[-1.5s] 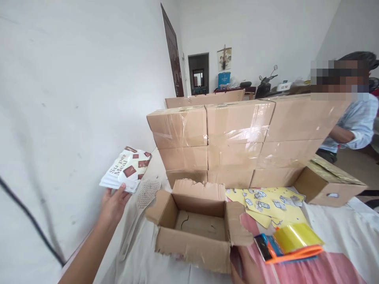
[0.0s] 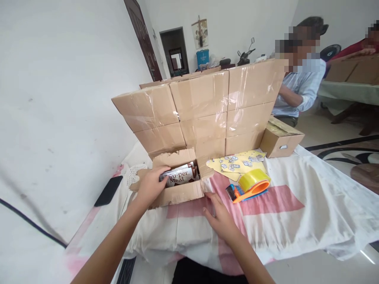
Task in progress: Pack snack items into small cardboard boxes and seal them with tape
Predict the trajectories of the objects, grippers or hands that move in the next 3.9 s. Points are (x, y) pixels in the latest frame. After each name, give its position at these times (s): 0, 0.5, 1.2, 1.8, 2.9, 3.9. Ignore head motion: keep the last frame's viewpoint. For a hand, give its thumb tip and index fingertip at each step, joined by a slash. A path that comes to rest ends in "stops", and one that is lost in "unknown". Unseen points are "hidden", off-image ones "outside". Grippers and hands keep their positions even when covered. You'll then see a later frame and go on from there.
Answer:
orange and blue tape dispenser with yellow roll: (250, 186) (250, 186) (250, 186) (250, 186) (227, 194) (246, 193)
left hand: (166, 176)/(170, 172) (155, 200)/(147, 183) (163, 180)/(157, 169) (191, 190)/(191, 176) (217, 214)/(221, 215) (216, 222)/(221, 220)
right hand: (206, 210)/(203, 195) (203, 171)/(197, 170) (202, 166)/(195, 156) (273, 180)/(274, 177) (238, 194)/(226, 193) (263, 190)/(250, 194)

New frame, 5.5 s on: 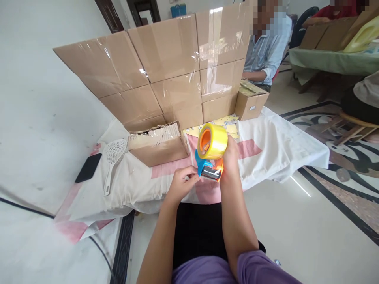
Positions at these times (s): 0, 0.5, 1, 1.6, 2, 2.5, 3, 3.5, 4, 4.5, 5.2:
orange and blue tape dispenser with yellow roll: (211, 151) (206, 151) (216, 139) (212, 139) (208, 141) (198, 148) (194, 153) (195, 154) (192, 157) (212, 141) (189, 143)
left hand: (200, 175)/(200, 180) (200, 172)/(200, 178) (193, 173)/(193, 175) (196, 169)/(195, 171) (194, 168)/(194, 174) (192, 171)/(188, 184) (189, 170)/(185, 182) (191, 170)/(187, 181) (192, 173)/(190, 183) (174, 171)/(177, 174) (167, 171)/(167, 169)
right hand: (227, 132)/(221, 138) (216, 133)/(210, 140) (227, 137)/(220, 149) (230, 131)/(220, 143) (226, 131)/(216, 139) (211, 132)/(203, 135) (203, 137)/(195, 140) (198, 140)/(195, 142) (192, 141)/(190, 149) (216, 131)/(216, 130) (189, 142)/(192, 136)

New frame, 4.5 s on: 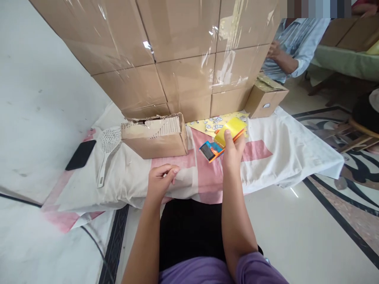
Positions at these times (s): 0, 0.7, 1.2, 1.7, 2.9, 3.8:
small cardboard box with torn corrugated flaps: (155, 136) (155, 136) (155, 136) (155, 136) (160, 138) (164, 140)
orange and blue tape dispenser with yellow roll: (223, 139) (204, 139) stops
left hand: (177, 168)/(180, 172) (169, 169)/(170, 166) (160, 167)/(165, 168) (151, 164)/(161, 166) (153, 129)/(157, 121) (150, 137)/(147, 134)
right hand: (231, 128)/(229, 126) (199, 138)/(202, 131) (155, 158)/(141, 150) (139, 139)/(137, 133) (160, 118)/(158, 122) (152, 121)/(142, 108)

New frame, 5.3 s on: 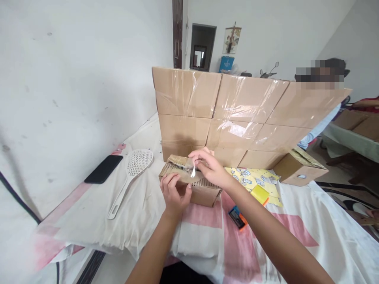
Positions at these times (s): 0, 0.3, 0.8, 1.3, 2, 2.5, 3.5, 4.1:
small cardboard box with torn corrugated flaps: (191, 182) (191, 183) (191, 182) (191, 182) (192, 180) (193, 180) (348, 220) (310, 177)
left hand: (187, 183)/(181, 176) (188, 185)/(190, 178) (187, 184)/(190, 176) (188, 184)/(191, 178) (186, 186)/(188, 178) (155, 174)/(167, 169) (159, 176)/(175, 174) (164, 175)/(177, 175)
right hand: (197, 161)/(189, 159) (194, 169)/(184, 163) (195, 164)/(188, 156) (192, 168)/(187, 156) (230, 169)/(229, 167) (209, 192)/(226, 160) (354, 238)/outside (309, 182)/(354, 187)

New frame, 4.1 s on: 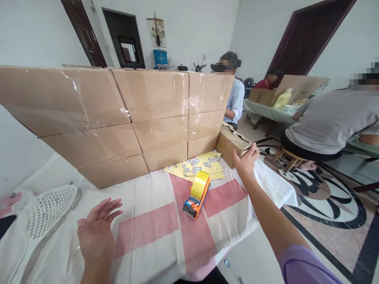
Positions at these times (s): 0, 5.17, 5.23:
left hand: (80, 215)/(109, 201) outside outside
right hand: (234, 150)/(256, 143) (149, 222)/(147, 210) (149, 225)/(147, 210)

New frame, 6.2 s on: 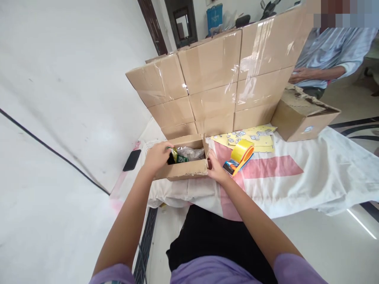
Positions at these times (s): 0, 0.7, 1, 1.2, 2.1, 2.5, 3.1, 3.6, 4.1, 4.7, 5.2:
orange and blue tape dispenser with yellow roll: (239, 158) (239, 158) (239, 158) (239, 158) (239, 158) (239, 158) (239, 158) (239, 158) (239, 158) (233, 164) (226, 170)
small cardboard box with glossy taped flaps: (185, 159) (182, 159) (182, 161) (182, 162) (181, 166) (182, 159) (182, 158) (183, 159) (182, 163) (179, 165) (179, 165)
clear snack bag with green label: (187, 155) (185, 152) (183, 154) (184, 155) (182, 147) (182, 147) (182, 147) hidden hidden hidden hidden
left hand: (168, 150)/(174, 148) (167, 157)/(173, 152) (167, 161)/(160, 151) (166, 156)/(161, 153) (163, 173)/(157, 158) (159, 165)/(158, 157) (161, 164)/(157, 155) (187, 169)/(185, 154) (188, 166)/(187, 155) (228, 187)/(225, 167) (227, 194)/(218, 163)
right hand: (200, 169)/(202, 148) (201, 168)/(203, 146) (200, 169)/(202, 146) (202, 169)/(202, 146) (202, 167)/(200, 154) (197, 158)/(202, 149) (208, 142)/(207, 130) (201, 145)/(199, 140) (251, 152)/(250, 154) (233, 157)/(232, 156) (226, 161)/(224, 162)

